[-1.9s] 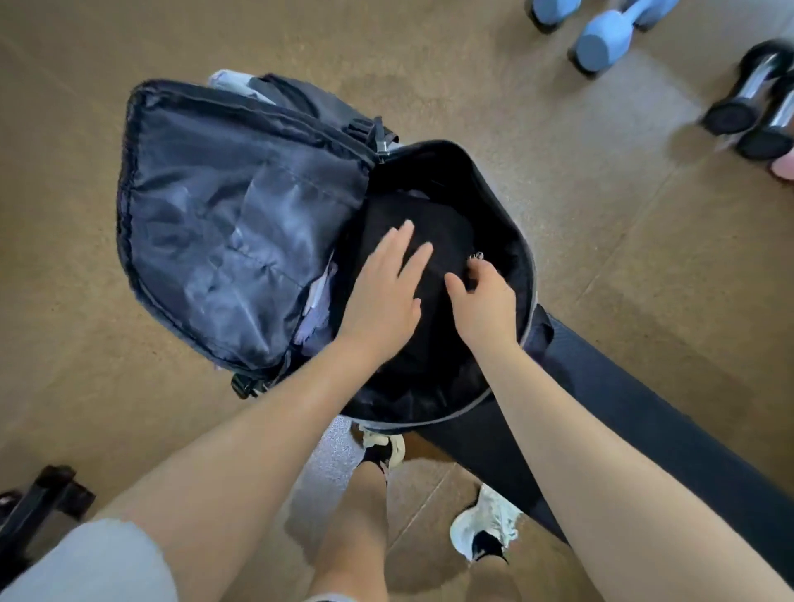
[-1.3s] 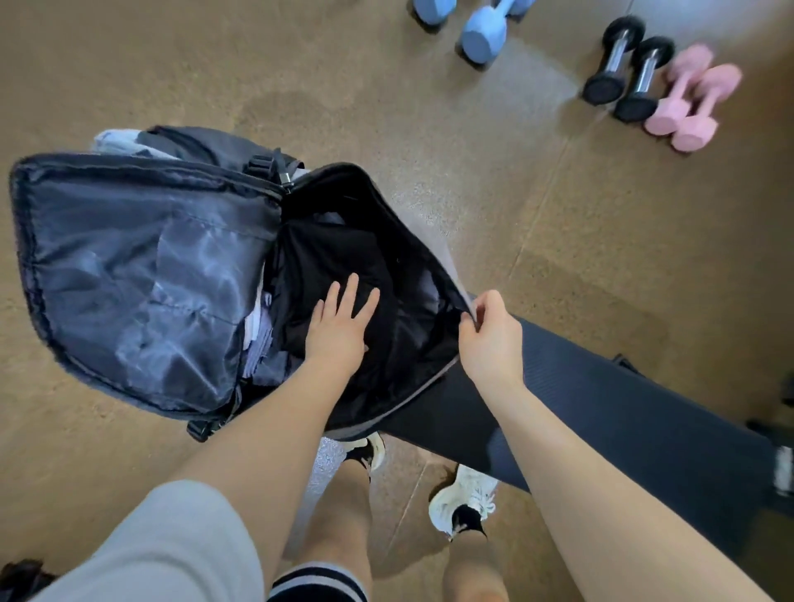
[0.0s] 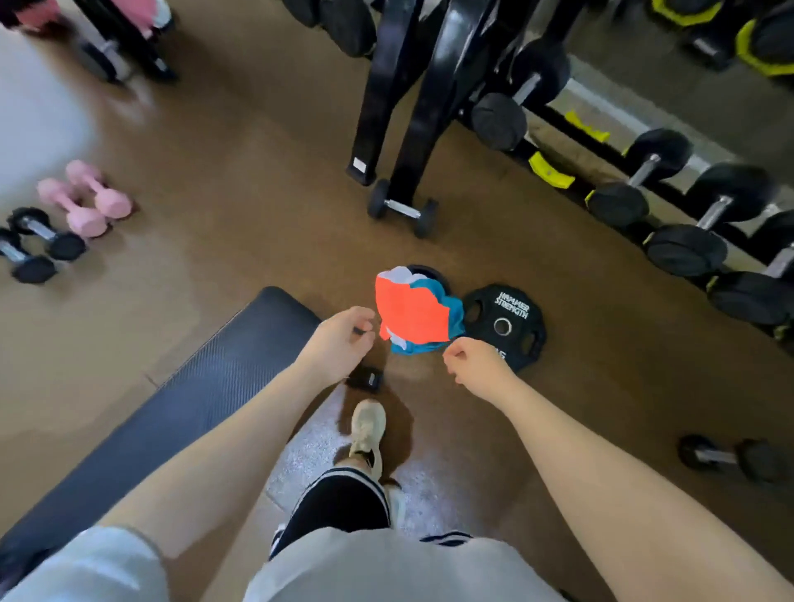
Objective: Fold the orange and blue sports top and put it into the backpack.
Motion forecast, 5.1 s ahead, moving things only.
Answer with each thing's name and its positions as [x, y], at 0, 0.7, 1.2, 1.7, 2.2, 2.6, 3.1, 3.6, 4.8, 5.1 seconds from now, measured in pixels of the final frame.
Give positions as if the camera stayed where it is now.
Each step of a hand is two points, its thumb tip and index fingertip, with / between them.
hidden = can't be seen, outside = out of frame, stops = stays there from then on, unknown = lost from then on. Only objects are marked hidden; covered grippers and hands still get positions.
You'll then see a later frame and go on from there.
orange and blue sports top: [416, 310] [416, 310] [416, 310] [426, 275] [453, 233] [429, 224] [424, 205] [426, 243] [226, 419] [214, 444]
left hand: [369, 331]/[374, 314] [439, 278]/[439, 275] [423, 322]/[424, 318] [443, 288]/[443, 280] [455, 187]/[451, 179] [451, 118]/[455, 110] [407, 112]/[405, 117] [377, 182]/[383, 209] [108, 548]/[131, 547] [83, 595]/[102, 590]
right hand: [448, 355]/[445, 363] [483, 311]/[478, 314] [459, 327]/[462, 327] [452, 277]/[452, 281] [449, 159]/[450, 167] [462, 156]/[463, 144] [468, 89]/[451, 90] [474, 135]/[445, 127] [77, 444]/[80, 439] [64, 490]/[69, 483]

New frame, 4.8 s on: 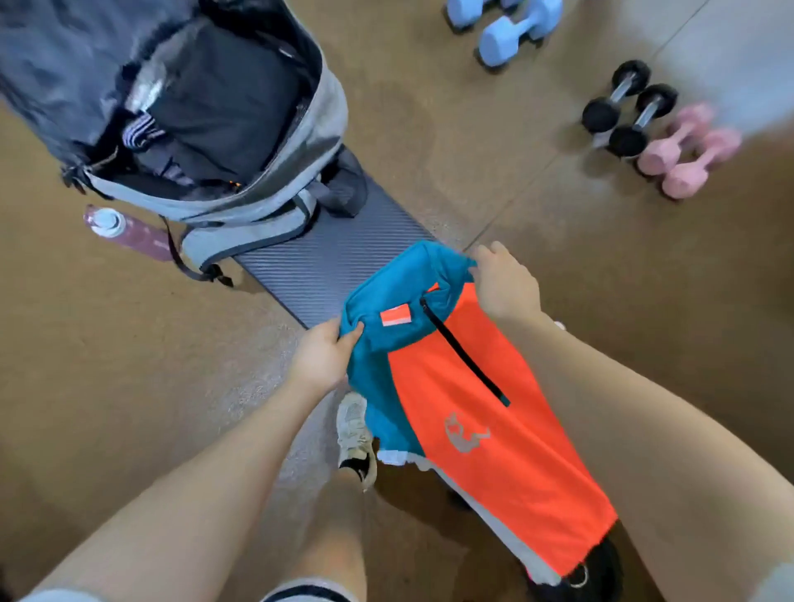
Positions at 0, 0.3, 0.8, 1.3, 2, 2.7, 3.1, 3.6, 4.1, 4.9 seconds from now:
orange and blue sports top: [478, 410] [431, 366] [459, 371] [469, 362] [453, 353] [448, 348] [463, 357] [459, 360] [472, 377] [469, 380]
left hand: [358, 320]/[354, 344] [305, 272]/[305, 285] [431, 296]/[429, 287] [439, 286]/[425, 253] [430, 263]/[420, 218] [531, 382]/[533, 341] [536, 382]/[543, 340] [457, 459]/[475, 449] [453, 485]/[461, 469] [334, 406]/[336, 385]
right hand: [477, 264]/[480, 260] [410, 230]/[413, 230] [501, 268]/[502, 269] [511, 275]/[512, 267] [509, 279]/[506, 281] [615, 402]/[608, 404] [637, 442]/[646, 443] [569, 540]/[569, 547] [589, 586]/[584, 601] [380, 420]/[381, 379]

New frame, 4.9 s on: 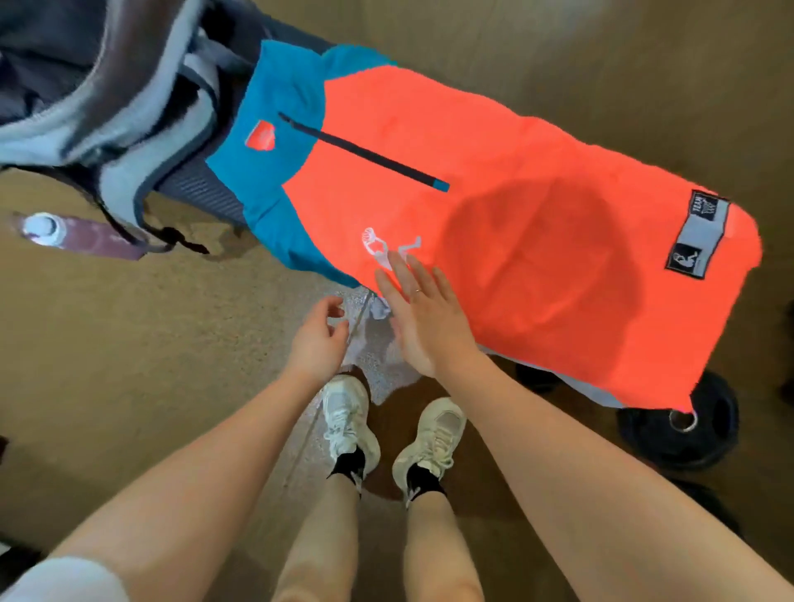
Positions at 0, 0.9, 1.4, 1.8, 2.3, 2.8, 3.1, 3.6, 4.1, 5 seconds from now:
orange and blue sports top: [490, 223] [426, 207] [411, 181] [462, 171] [453, 180] [464, 187] [457, 181] [459, 202] [463, 205] [471, 195]
left hand: [343, 316]/[339, 295] [279, 319]/[275, 306] [251, 286]/[284, 257] [302, 227]/[303, 229] [275, 195]/[268, 206] [305, 169]/[297, 175] [296, 167]/[287, 171] [373, 257]/[372, 196] [421, 283]/[444, 284] [437, 210]/[439, 199]
right hand: [398, 309]/[381, 261] [347, 282]/[339, 245] [246, 309]/[291, 253] [377, 219]/[357, 196] [340, 114]/[339, 101] [408, 195]/[424, 197] [417, 134]/[419, 131] [403, 259]/[413, 270] [482, 293]/[482, 308] [534, 283]/[532, 298]

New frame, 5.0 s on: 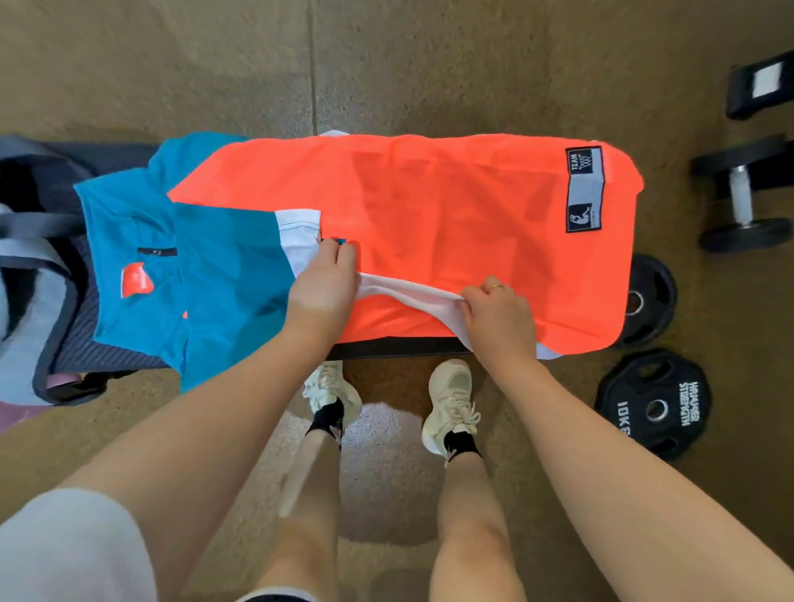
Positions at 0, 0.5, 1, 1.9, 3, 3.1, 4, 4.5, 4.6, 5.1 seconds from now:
orange and blue sports top: [372, 242] [380, 247] [409, 254] [410, 250] [414, 248] [414, 248] [398, 251] [381, 254] [376, 257] [341, 276]
left hand: [347, 271]/[344, 256] [445, 379]/[485, 348] [517, 346]/[492, 344] [488, 316]/[485, 275] [473, 356]/[493, 330] [500, 356]/[501, 349] [350, 270]/[348, 238] [234, 364]/[211, 365] [223, 357]/[216, 363] [184, 372]/[165, 343]
right hand: [463, 302]/[468, 311] [596, 349]/[609, 330] [582, 331]/[572, 325] [604, 287]/[623, 258] [657, 303]/[653, 307] [656, 328]/[654, 331] [532, 273]/[523, 256] [386, 360]/[376, 336] [377, 334]/[366, 319] [318, 356]/[329, 341]

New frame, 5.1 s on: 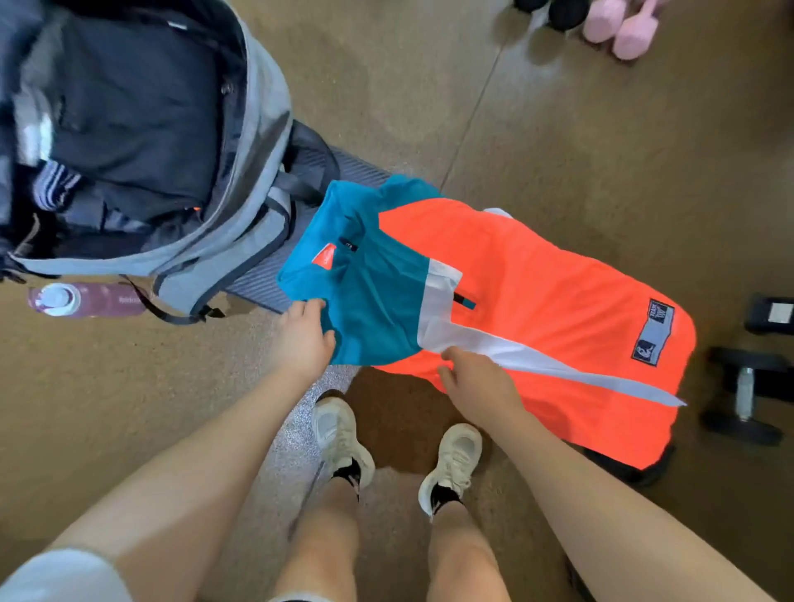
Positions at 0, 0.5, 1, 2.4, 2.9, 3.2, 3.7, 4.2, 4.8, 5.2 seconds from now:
orange and blue sports top: [484, 310] [500, 299] [491, 292] [498, 309] [511, 300] [504, 307] [509, 307] [495, 312] [492, 306] [509, 312]
left hand: [329, 329]/[320, 302] [403, 186]/[407, 183] [429, 196]/[397, 200] [405, 222]/[397, 217] [410, 167]/[416, 161] [428, 254]/[412, 257] [389, 240]/[392, 242] [412, 203]/[393, 205] [517, 253]/[504, 248] [518, 244]/[510, 239]
right hand: [440, 361]/[444, 354] [491, 214]/[491, 210] [472, 216]/[479, 219] [434, 288]/[452, 256] [510, 310]/[499, 287] [507, 286]/[506, 286] [495, 282]/[497, 281] [473, 263]/[481, 269] [573, 255]/[564, 245] [582, 265]/[573, 262]

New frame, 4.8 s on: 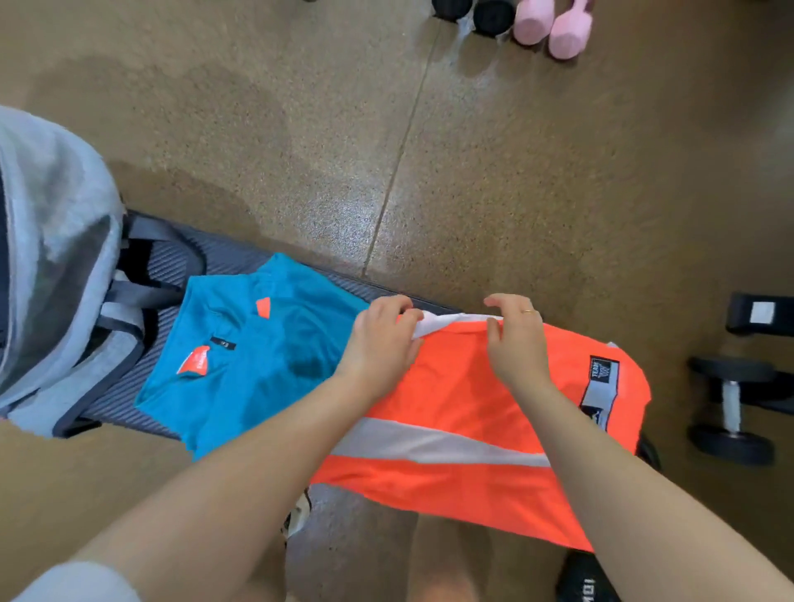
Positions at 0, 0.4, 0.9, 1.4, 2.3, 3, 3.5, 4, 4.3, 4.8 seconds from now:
orange and blue sports top: [403, 397] [428, 396] [452, 383] [417, 398] [453, 397] [425, 400] [411, 398] [413, 392] [416, 376] [413, 402]
left hand: [418, 340]/[410, 328] [433, 313]/[426, 305] [441, 305]/[439, 300] [469, 386]/[479, 367] [545, 359]/[539, 340] [396, 369]/[382, 330] [398, 328]/[387, 314] [371, 302]/[373, 286] [324, 272]/[333, 249] [312, 343]/[285, 326]
right hand: [494, 323]/[486, 308] [511, 325]/[503, 320] [577, 331]/[576, 325] [624, 430]/[608, 409] [679, 420]/[672, 415] [444, 385]/[450, 357] [463, 350]/[461, 341] [450, 353]/[446, 335] [454, 325]/[457, 309] [344, 396]/[361, 368]

